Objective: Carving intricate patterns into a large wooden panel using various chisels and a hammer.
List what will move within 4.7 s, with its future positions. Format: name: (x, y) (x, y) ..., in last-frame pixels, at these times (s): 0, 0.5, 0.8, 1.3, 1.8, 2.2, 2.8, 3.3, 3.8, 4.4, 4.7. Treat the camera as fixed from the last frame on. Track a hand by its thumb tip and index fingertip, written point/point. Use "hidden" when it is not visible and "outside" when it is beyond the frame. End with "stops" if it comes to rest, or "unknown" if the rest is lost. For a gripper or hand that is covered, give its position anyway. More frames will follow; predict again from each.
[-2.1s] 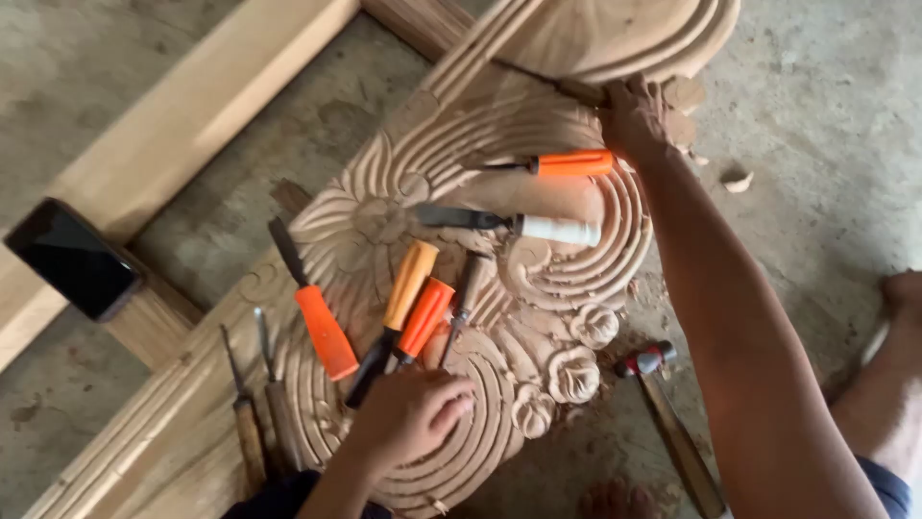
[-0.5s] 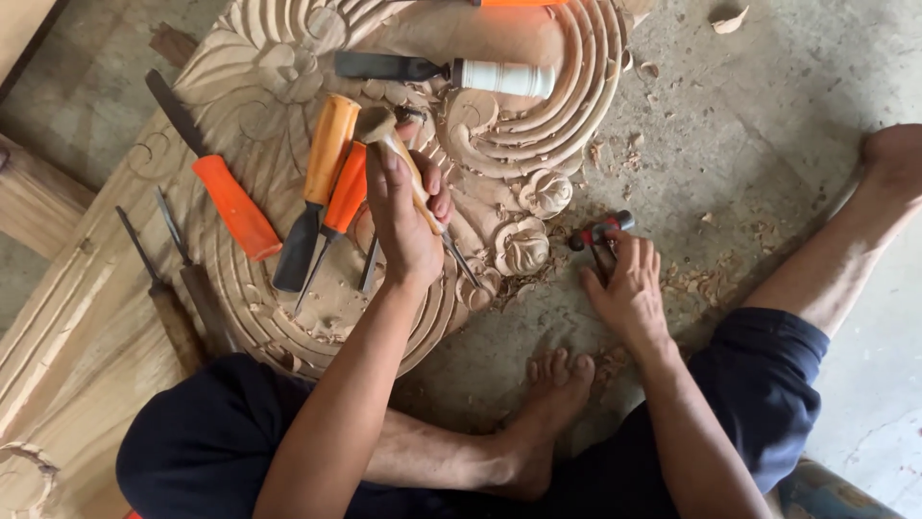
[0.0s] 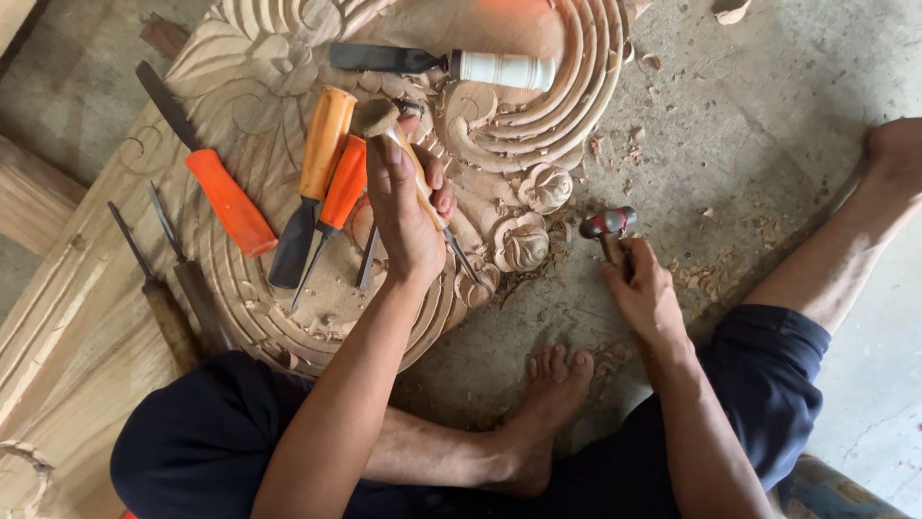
narrow chisel with mushroomed wooden handle: (424, 199) (432, 189) (431, 189) (449, 191) (488, 178) (491, 178) (514, 185) (540, 198) (573, 210) (539, 216) (503, 216)
red-headed ball-peen hammer: (624, 271) (664, 210) (521, 70) (534, 79) (598, 94) (609, 79) (659, 120) (664, 154) (731, 207) (679, 207) (625, 188)
left hand: (387, 151)/(415, 123) (412, 135)/(431, 124) (414, 137)/(433, 127) (436, 139)/(455, 125) (497, 127)/(517, 119) (503, 137)/(527, 129) (532, 138)/(557, 139) (564, 159)/(591, 156) (603, 194)/(622, 188) (557, 205)/(578, 184) (514, 205)/(530, 174)
right hand: (604, 267)/(621, 248) (614, 202)/(615, 185) (453, 58)/(448, 39) (477, 66)/(468, 62) (560, 72)/(555, 73) (577, 73)/(575, 72) (616, 100)/(622, 96) (647, 148)/(651, 139) (689, 186)/(696, 190) (652, 186)/(648, 180) (608, 178)/(595, 175)

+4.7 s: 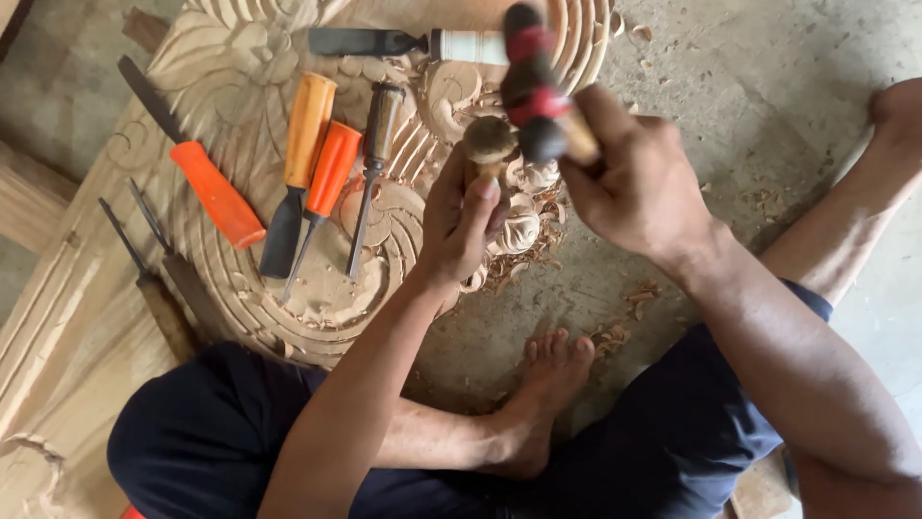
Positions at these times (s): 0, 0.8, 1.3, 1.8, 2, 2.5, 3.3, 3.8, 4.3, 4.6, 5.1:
narrow chisel with mushroomed wooden handle: (480, 190) (532, 190) (548, 193) (507, 196) (491, 200) (447, 208) (391, 269) (365, 287) (379, 260) (403, 280) (380, 285)
red-headed ball-peen hammer: (594, 151) (673, 231) (731, 201) (658, 169) (628, 162) (557, 158) (455, 206) (400, 241) (604, 282) (562, 304) (589, 280)
left hand: (488, 177)/(508, 146) (543, 175)/(577, 150) (569, 184)/(597, 174) (524, 191)/(554, 165) (512, 193)/(543, 157) (446, 210)/(472, 166) (351, 281)/(377, 240) (332, 295)/(318, 228) (367, 245)/(366, 236) (346, 272)/(384, 255) (408, 264)/(399, 266)
right hand: (586, 144)/(571, 142) (630, 214)/(636, 208) (680, 178)/(681, 172) (649, 157)/(643, 161) (611, 145)/(605, 143) (525, 129)/(512, 139) (399, 207)/(396, 194) (327, 277)/(354, 234) (558, 274)/(558, 256) (528, 308)/(525, 283) (552, 273)/(569, 270)

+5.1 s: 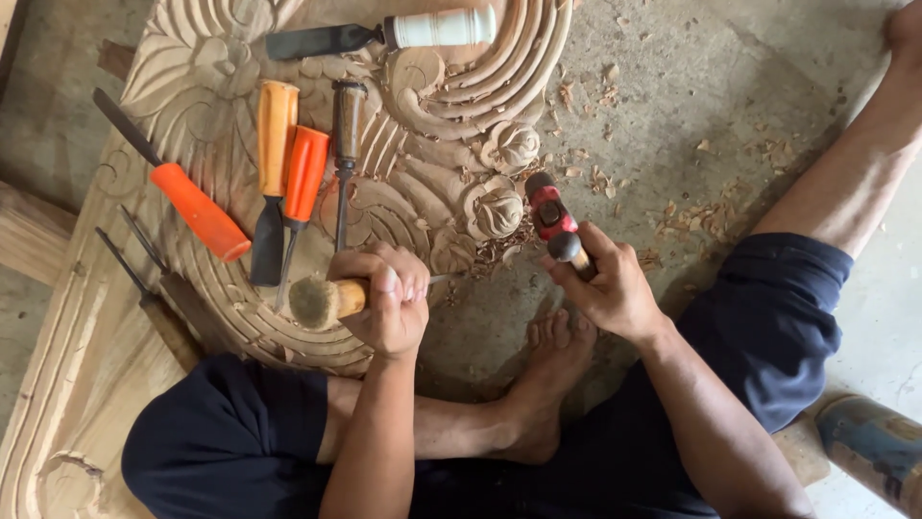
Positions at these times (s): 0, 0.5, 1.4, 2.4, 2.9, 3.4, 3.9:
narrow chisel with mushroomed wooden handle: (360, 294) (367, 300) hidden (511, 244) (542, 234) (577, 231) (606, 259)
red-headed ball-peen hammer: (588, 268) (584, 274) (567, 297) (658, 261) (686, 269) (706, 297) (712, 327)
left hand: (386, 271)/(380, 274) (400, 279)/(391, 282) (468, 283)/(455, 291) (555, 265)/(555, 238) (572, 253)/(538, 251) (605, 254)/(577, 249) (622, 290)/(602, 282)
right hand: (548, 264)/(567, 259) (543, 270)/(561, 265) (520, 286)/(497, 271) (610, 245)/(610, 220) (647, 269)/(662, 233) (666, 263)/(671, 254) (677, 295)/(690, 292)

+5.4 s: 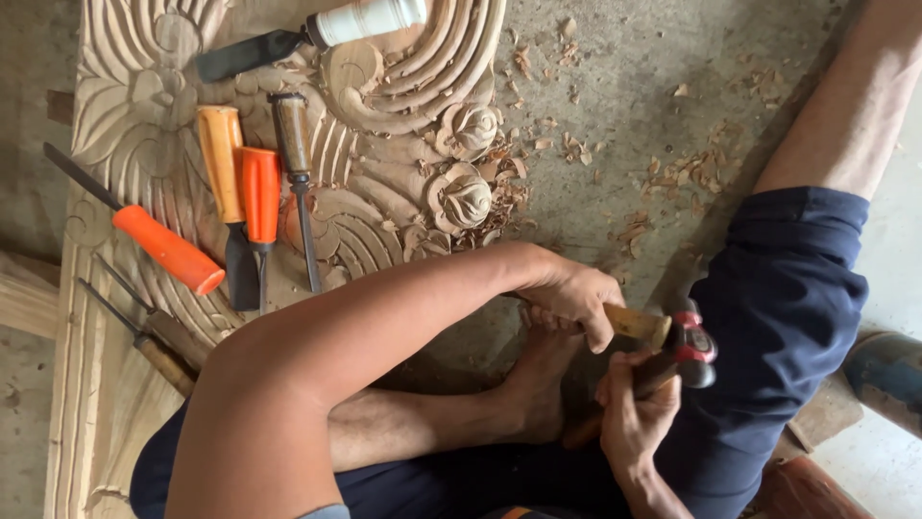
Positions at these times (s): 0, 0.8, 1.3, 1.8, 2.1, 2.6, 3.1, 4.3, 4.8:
narrow chisel with mushroomed wooden handle: (602, 313) (627, 261) (226, 274) (230, 193) (224, 196) (291, 216) (691, 227) (728, 97) (728, 97)
red-headed ball-peen hammer: (634, 386) (633, 385) (600, 280) (633, 229) stops
left hand: (599, 348)/(590, 342) (629, 298)/(615, 286) (221, 280)/(211, 286) (145, 278)/(140, 290) (130, 288)/(129, 295) (257, 334)/(266, 317) (541, 402)/(583, 384) (505, 464)/(456, 447) (478, 346)/(455, 295)
right hand: (616, 359)/(631, 359) (617, 360)/(636, 358) (569, 274)/(594, 229) (435, 304)/(390, 269) (444, 267)/(387, 232) (466, 344)/(434, 322) (708, 285)/(690, 257) outside outside

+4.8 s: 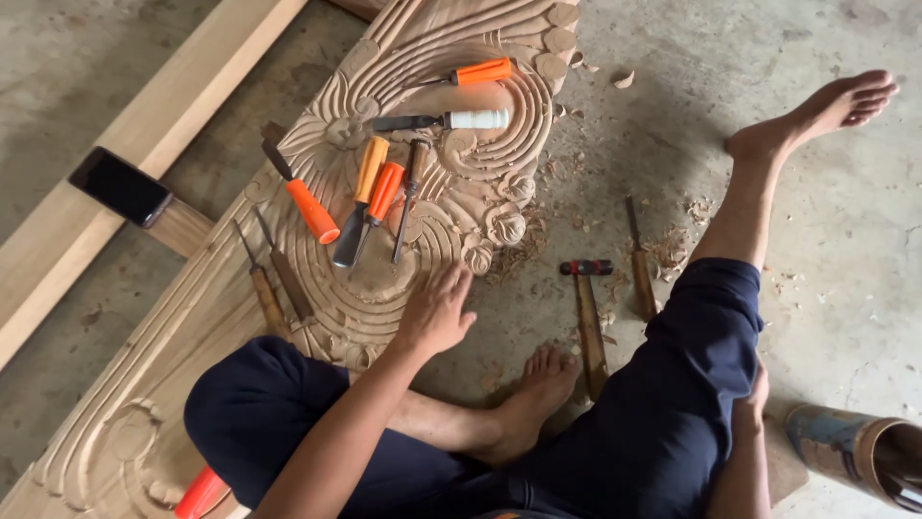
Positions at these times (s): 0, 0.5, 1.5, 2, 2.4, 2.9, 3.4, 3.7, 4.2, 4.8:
wide chisel with white handle: (442, 121) (442, 121) (476, 127) (567, 265) (476, 373) (454, 377) (455, 379) (458, 381) (484, 327) (463, 378)
left hand: (476, 317)/(472, 273) (475, 325)/(474, 323) (377, 172)/(372, 147) (425, 199)/(425, 200) (480, 265)/(475, 285) (469, 277)/(463, 297) (470, 277)/(457, 299) (469, 273)/(452, 298) (475, 232)/(477, 257) (456, 283)/(444, 295)
right hand: (776, 311)/(773, 306) (569, 276)/(586, 236) (465, 113)/(454, 77) (497, 215)/(516, 188) (472, 315)/(480, 301) (450, 320)/(446, 310) (448, 322)/(447, 313) (449, 322)/(448, 314) (466, 296)/(468, 274) (460, 334)/(463, 321)

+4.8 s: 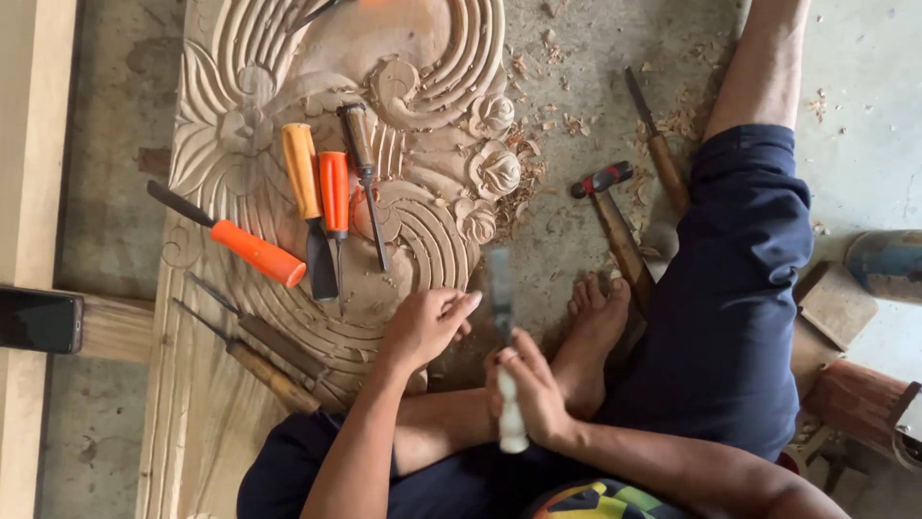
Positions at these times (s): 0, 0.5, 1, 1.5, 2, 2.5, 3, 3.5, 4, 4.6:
wide chisel with white handle: (506, 350) (487, 373) (486, 376) (486, 377) (484, 378) (491, 368) (494, 357) (510, 358) (488, 385) (488, 384)
left hand: (480, 303)/(469, 317) (478, 300)/(479, 310) (477, 300)/(479, 318) (477, 302)/(478, 319) (476, 303)/(480, 319) (480, 293)/(478, 313) (480, 276)/(476, 302) (479, 298)/(483, 318) (481, 316)/(482, 336) (479, 315)/(484, 334)
right hand: (507, 355)/(502, 336) (485, 375)/(483, 347) (484, 376)/(478, 349) (483, 378)/(479, 350) (482, 377)/(475, 357) (486, 369)/(482, 343) (492, 353)/(491, 329) (513, 369)/(507, 353) (486, 383)/(478, 373) (487, 380)/(477, 370)

